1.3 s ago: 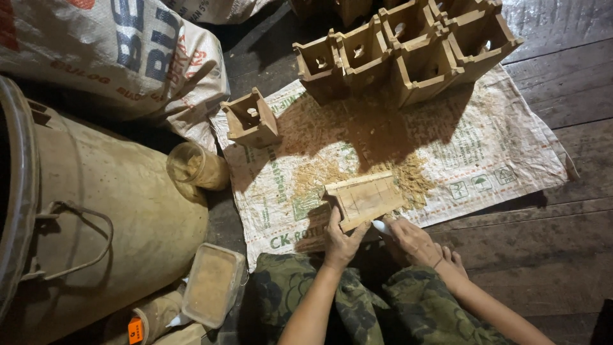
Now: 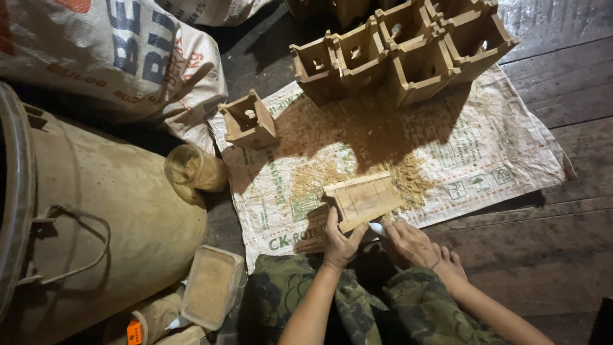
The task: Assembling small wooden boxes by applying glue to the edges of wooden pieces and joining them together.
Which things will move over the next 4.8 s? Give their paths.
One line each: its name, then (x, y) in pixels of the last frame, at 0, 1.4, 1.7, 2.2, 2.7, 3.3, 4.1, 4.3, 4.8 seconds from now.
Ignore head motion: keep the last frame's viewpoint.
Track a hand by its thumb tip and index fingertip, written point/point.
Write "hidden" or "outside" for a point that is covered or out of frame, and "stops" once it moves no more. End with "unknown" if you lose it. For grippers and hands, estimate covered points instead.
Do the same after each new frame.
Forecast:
small white glue bottle: (381, 230) (384, 225) (387, 229) (368, 239) (365, 240) (363, 241) (365, 241) (367, 240) (373, 236)
right hand: (387, 237)/(385, 222) (391, 231)/(392, 220) (392, 236)/(389, 222) (374, 245)/(368, 228) (387, 242)/(368, 232) (387, 240)/(366, 234) (383, 244)/(367, 235) (382, 241)/(369, 234) (377, 246)/(374, 229)

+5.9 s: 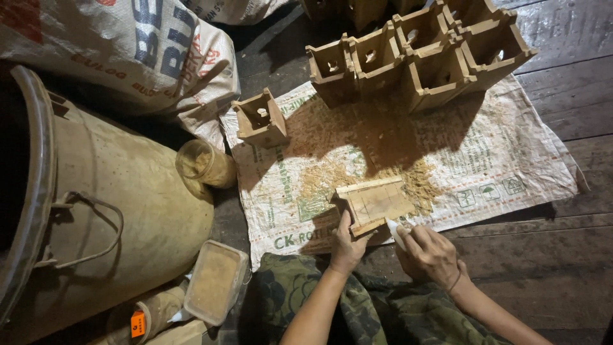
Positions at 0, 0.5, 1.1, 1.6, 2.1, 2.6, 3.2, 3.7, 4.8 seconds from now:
small wooden box: (375, 204) (373, 203) (373, 203) (373, 204) (358, 194) (333, 171) (331, 175) (330, 172) (357, 193)
small white glue bottle: (396, 232) (403, 229) (409, 224) (416, 220) (443, 205) (490, 208) (557, 237) (548, 233) (548, 238)
left hand: (374, 229)/(362, 214) (372, 230)/(351, 211) (372, 230)/(346, 209) (375, 231)/(358, 209) (351, 226)/(337, 197) (371, 207)/(349, 157) (273, 195)/(281, 198) (316, 158)/(298, 142) (344, 182)/(330, 157)
right hand: (407, 232)/(399, 226) (414, 228)/(406, 222) (410, 223)/(416, 223) (418, 229)/(423, 222) (446, 214)/(458, 204) (492, 210)/(506, 208) (556, 236)/(582, 243) (413, 247)/(426, 243) (389, 181)/(390, 179)

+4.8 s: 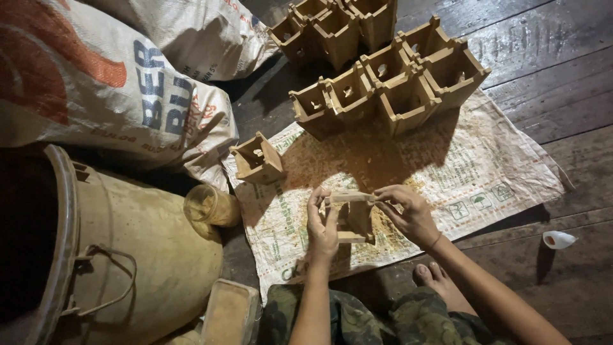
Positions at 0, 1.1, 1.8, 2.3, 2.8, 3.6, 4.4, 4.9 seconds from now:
small wooden box: (351, 218) (351, 217) (352, 216) (351, 217) (353, 214) (354, 231) (364, 229) (367, 225)
left hand: (333, 209)/(318, 187) (335, 205)/(319, 189) (337, 206)/(320, 190) (336, 209)/(328, 193) (334, 208)/(325, 192) (333, 218)/(326, 206) (334, 224)/(333, 208) (338, 225)/(336, 209)
right hand: (376, 203)/(377, 201) (373, 204)/(372, 191) (373, 196)/(373, 187) (388, 198)/(386, 193) (397, 223)/(398, 219) (341, 218)/(338, 219) (339, 211)/(338, 208) (345, 209)/(339, 204)

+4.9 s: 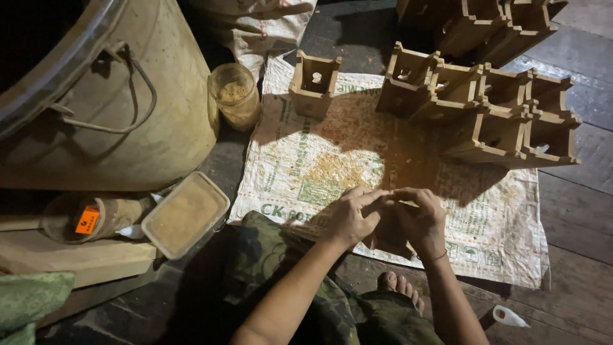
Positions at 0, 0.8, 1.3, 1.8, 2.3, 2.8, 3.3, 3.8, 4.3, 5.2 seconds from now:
small wooden box: (391, 225) (379, 207) (382, 209) (385, 208) (382, 208) (383, 209) (394, 211) stops
left hand: (379, 213)/(386, 197) (376, 241)/(360, 171) (374, 245)/(361, 180) (379, 240)/(366, 170) (380, 240)/(367, 172) (364, 241)/(354, 189) (385, 235)/(376, 176) (384, 225)/(377, 178) (386, 224)/(379, 176) (381, 226)/(373, 178)
right hand: (393, 202)/(395, 196) (422, 243)/(425, 235) (412, 235)/(411, 235) (409, 237)/(410, 234) (408, 232)/(409, 222) (413, 233)/(418, 226) (433, 223)/(432, 225) (390, 225)/(385, 227) (386, 235)/(385, 232) (392, 237)/(377, 227)

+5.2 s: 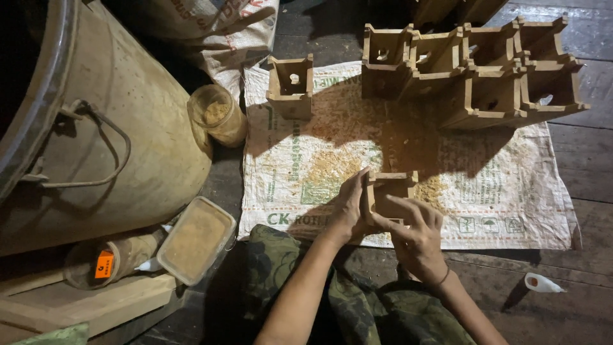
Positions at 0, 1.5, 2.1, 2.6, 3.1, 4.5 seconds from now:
small white glue bottle: (542, 284) (544, 285) (497, 239) (443, 239) (437, 240) (457, 224)
left hand: (383, 216)/(366, 169) (383, 226)/(359, 171) (355, 185)/(362, 172) (385, 229)/(360, 170) (385, 229)/(362, 170) (389, 227)/(365, 170)
right hand: (394, 227)/(375, 220) (512, 271)/(564, 292) (483, 245)/(501, 232) (443, 247)/(447, 229) (443, 244)/(443, 231) (465, 233)/(465, 215)

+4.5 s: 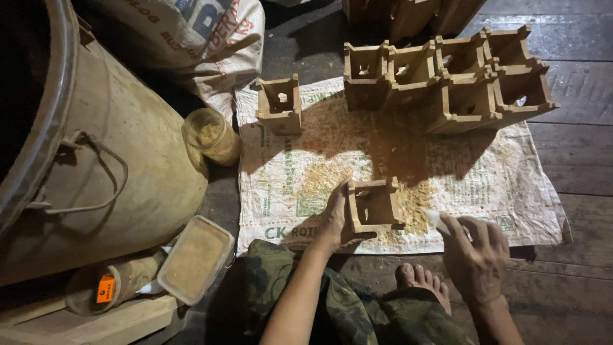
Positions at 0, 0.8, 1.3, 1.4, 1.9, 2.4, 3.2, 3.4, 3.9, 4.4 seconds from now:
small white glue bottle: (440, 223) (412, 194) (411, 194) (411, 194) (417, 193) (388, 195) (380, 192) (383, 192) (402, 220) (390, 228)
left hand: (376, 230)/(349, 178) (378, 237)/(350, 178) (382, 235)/(354, 176) (383, 238)/(355, 175) (379, 235)/(351, 177) (361, 188)/(360, 181) (388, 232)/(365, 172) (371, 194)/(363, 176) (351, 173)/(362, 180) (381, 230)/(356, 174)
right hand: (451, 231)/(448, 215) (424, 194)/(418, 193) (429, 199)/(417, 195) (429, 198)/(417, 196) (426, 195)/(423, 192) (403, 197)/(394, 193) (400, 194)/(385, 193) (399, 194)/(387, 191) (406, 224)/(409, 210) (403, 228)/(394, 218)

